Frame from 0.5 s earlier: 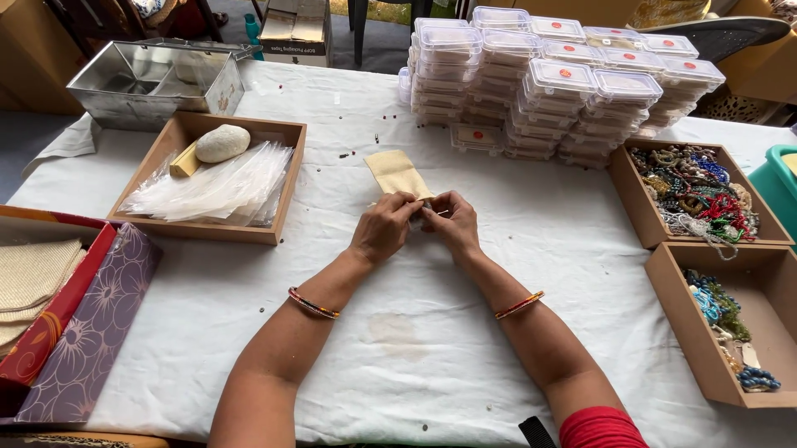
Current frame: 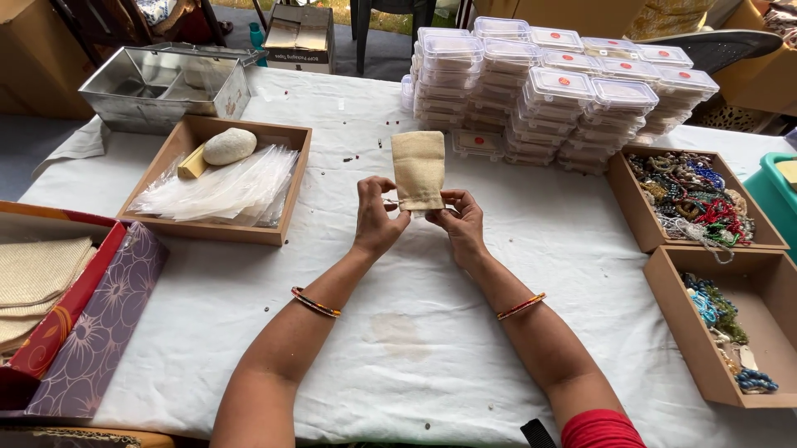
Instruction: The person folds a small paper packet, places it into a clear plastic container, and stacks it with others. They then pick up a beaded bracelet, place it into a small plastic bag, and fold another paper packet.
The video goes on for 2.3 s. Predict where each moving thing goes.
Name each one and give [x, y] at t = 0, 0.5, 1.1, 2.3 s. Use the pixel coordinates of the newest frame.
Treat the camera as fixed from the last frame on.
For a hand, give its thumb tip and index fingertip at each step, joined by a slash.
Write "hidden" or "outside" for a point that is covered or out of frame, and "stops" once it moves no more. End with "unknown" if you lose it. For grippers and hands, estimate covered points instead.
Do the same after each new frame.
small beige fabric pouch: [418, 169] [412, 192] [417, 199] [422, 206]
left hand: [406, 211]/[397, 187] [410, 217]/[406, 196] [409, 222]/[405, 213] [406, 219]/[414, 217]
right hand: [435, 204]/[439, 193] [422, 217]/[430, 199] [418, 223]/[423, 208] [422, 232]/[420, 208]

